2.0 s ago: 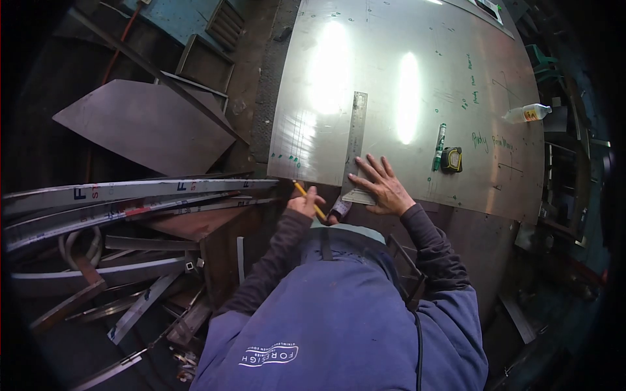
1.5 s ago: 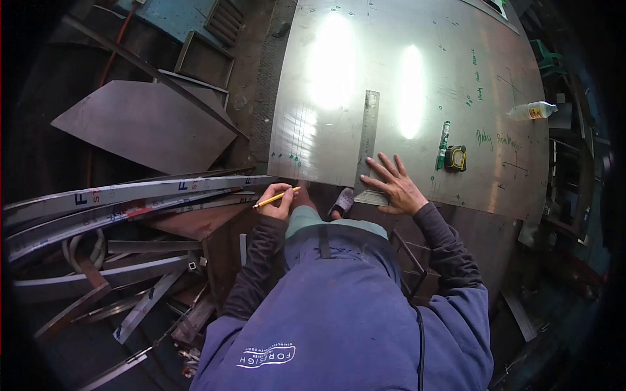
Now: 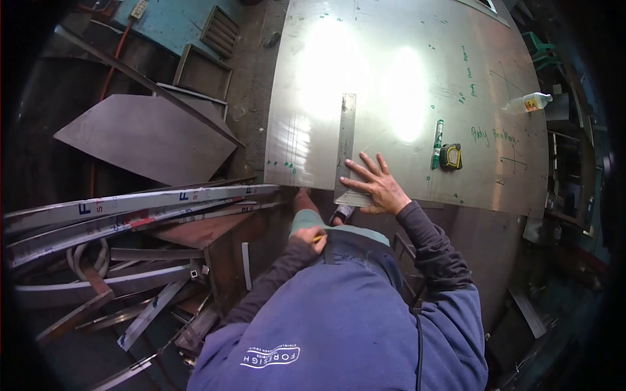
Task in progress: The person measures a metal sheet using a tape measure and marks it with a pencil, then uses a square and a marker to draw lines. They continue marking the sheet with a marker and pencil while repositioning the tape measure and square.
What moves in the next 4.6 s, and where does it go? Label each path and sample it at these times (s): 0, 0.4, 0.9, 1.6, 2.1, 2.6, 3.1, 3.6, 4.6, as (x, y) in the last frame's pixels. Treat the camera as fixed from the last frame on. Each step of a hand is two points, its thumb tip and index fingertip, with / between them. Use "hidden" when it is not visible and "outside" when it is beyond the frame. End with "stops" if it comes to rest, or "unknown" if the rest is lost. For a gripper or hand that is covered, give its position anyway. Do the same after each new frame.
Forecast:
yellow pencil: (318, 239) (298, 172) (326, 144) (290, 152) (321, 107) (306, 246) (262, 224) (283, 127) (245, 240)
metal try square: (346, 151) (344, 150) (344, 150) (341, 150) (339, 150) (338, 150) (317, 146) (315, 146) (331, 130)
left hand: (324, 237)/(321, 234) (307, 162)/(306, 163) (334, 139)/(331, 138) (301, 141)/(300, 139) (328, 100)/(325, 100) (314, 242)/(313, 240) (267, 215)/(268, 212) (292, 118)/(291, 117) (254, 232)/(253, 230)

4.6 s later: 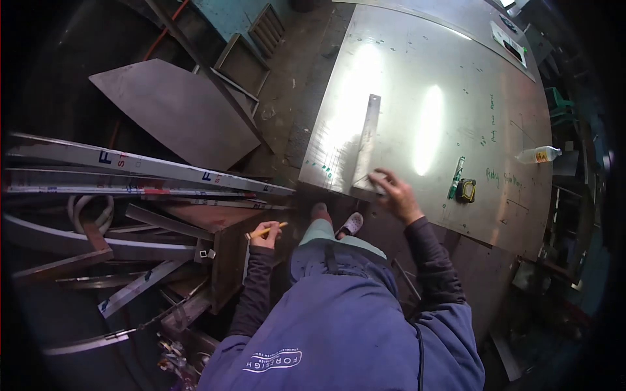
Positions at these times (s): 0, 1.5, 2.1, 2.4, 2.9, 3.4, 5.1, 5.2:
yellow pencil: (266, 231) (452, 191) (439, 191) (410, 209) (368, 247) (359, 260) hidden hidden
metal try square: (367, 147) (433, 105) stops
left hand: (277, 224)/(276, 222) (347, 193)/(346, 186) (403, 196)/(403, 179) (396, 209)/(413, 185) (355, 254)/(376, 232) (347, 265)/(370, 243) (337, 226)/(346, 207) (338, 226)/(347, 207)
right hand: (382, 197)/(371, 176) (448, 192)/(456, 198) (436, 194)/(434, 194) (398, 213)/(395, 219) (354, 259)/(350, 247) (346, 271)/(342, 257) unknown

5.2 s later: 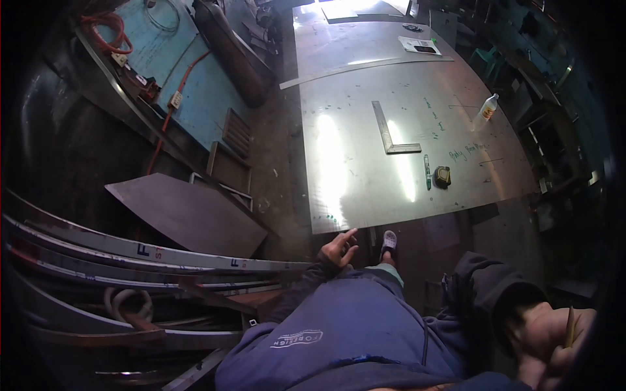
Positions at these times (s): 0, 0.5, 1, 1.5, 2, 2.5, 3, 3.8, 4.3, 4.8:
yellow pencil: (569, 329) hidden (558, 336) (486, 288) (494, 283) hidden hidden (482, 209) (427, 199) (383, 192)
left hand: (356, 248)/(355, 229) (355, 252)/(354, 231) (355, 251)/(355, 231) (288, 355)/(268, 361) (241, 369)/(207, 367) outside (147, 379)/outside (249, 209)/(257, 186) (409, 195)/(408, 187) (396, 187)/(394, 189)

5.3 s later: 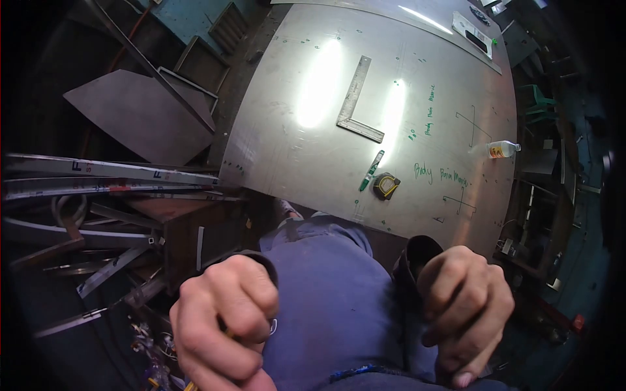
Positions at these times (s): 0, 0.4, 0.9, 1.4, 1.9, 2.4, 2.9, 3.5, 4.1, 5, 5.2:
yellow pencil: hidden hidden hidden (190, 99) (229, 82) (239, 63) (243, 64) (254, 49) (354, 140) (214, 214) (128, 345)
metal try square: (351, 99) (351, 99) (351, 99) (351, 99) (351, 99) (354, 90) (383, 103) (435, 128) stops
small black object: (254, 57) (254, 57) (254, 57) (254, 57) (254, 57) (254, 57) (252, 58) (254, 56) (352, 143) (382, 197) (382, 197)
left hand: outside outside outside (213, 92)/(215, 93) (238, 83)/(238, 84) (248, 64)/(246, 63) (253, 65)/(247, 60) (262, 56)/(254, 51) (352, 153)/(359, 134) (243, 229)/(241, 215) (169, 384)/(162, 383)
right hand: (437, 380)/(452, 379) outside (496, 359)/(516, 357) (352, 344)/(398, 389) (93, 90)/(96, 79) (344, 124)/(352, 95) (380, 137)/(383, 121) (412, 158)/(425, 148) (360, 145)/(362, 136) (298, 246)/(302, 231) outside

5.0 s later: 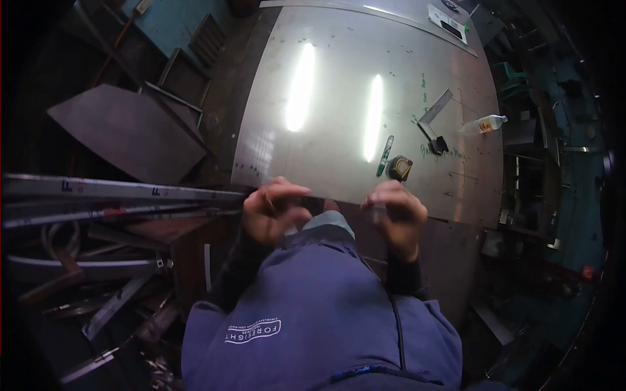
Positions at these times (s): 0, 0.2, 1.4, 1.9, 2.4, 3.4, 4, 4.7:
yellow pencil: (269, 202) outside outside (218, 294) (245, 239) (317, 195) (276, 179) (284, 170)
black and yellow tape measure: (399, 168) (399, 168) (399, 168) (399, 168) (399, 168) (399, 168) (399, 160) (345, 194)
left hand: (306, 213)/(303, 198) outside outside (262, 314)/(272, 296) (287, 234)/(292, 230) (350, 181)/(348, 180) (305, 164)/(308, 166) (298, 178)/(300, 178)
right hand: (373, 217)/(379, 199) outside outside outside (373, 376)/(369, 363) (532, 204)/(539, 203) (392, 163)/(405, 146) (342, 205)/(343, 178)

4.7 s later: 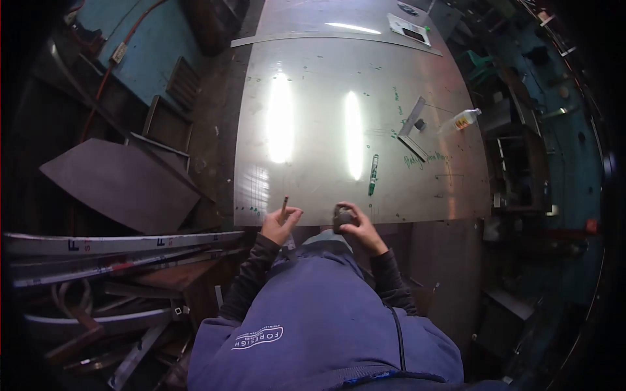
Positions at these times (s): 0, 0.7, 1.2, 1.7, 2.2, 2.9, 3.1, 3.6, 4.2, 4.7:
yellow pencil: (284, 207) (301, 219) (297, 224) (297, 226) (296, 224) (292, 225) (275, 210) (260, 208) (273, 221) (301, 232)
black and yellow tape measure: (343, 219) (314, 237) (310, 239) (310, 241) (315, 237) (314, 240) (325, 219) (341, 190) stops
left hand: (298, 213)/(300, 213) (313, 231)/(312, 224) (308, 234)/(308, 230) (308, 237)/(309, 231) (307, 234)/(308, 229) (303, 235)/(307, 230) (288, 220)/(290, 214) (273, 220)/(255, 198) (282, 225)/(268, 206) (299, 238)/(296, 219)
right hand: (342, 230)/(339, 205) (306, 246)/(308, 219) (302, 249)/(302, 226) (301, 251)/(301, 228) (309, 239)/(306, 233) (308, 244)/(304, 236) (313, 223)/(315, 212) (279, 233)/(281, 216) (280, 235)/(282, 220) (291, 241)/(291, 231)

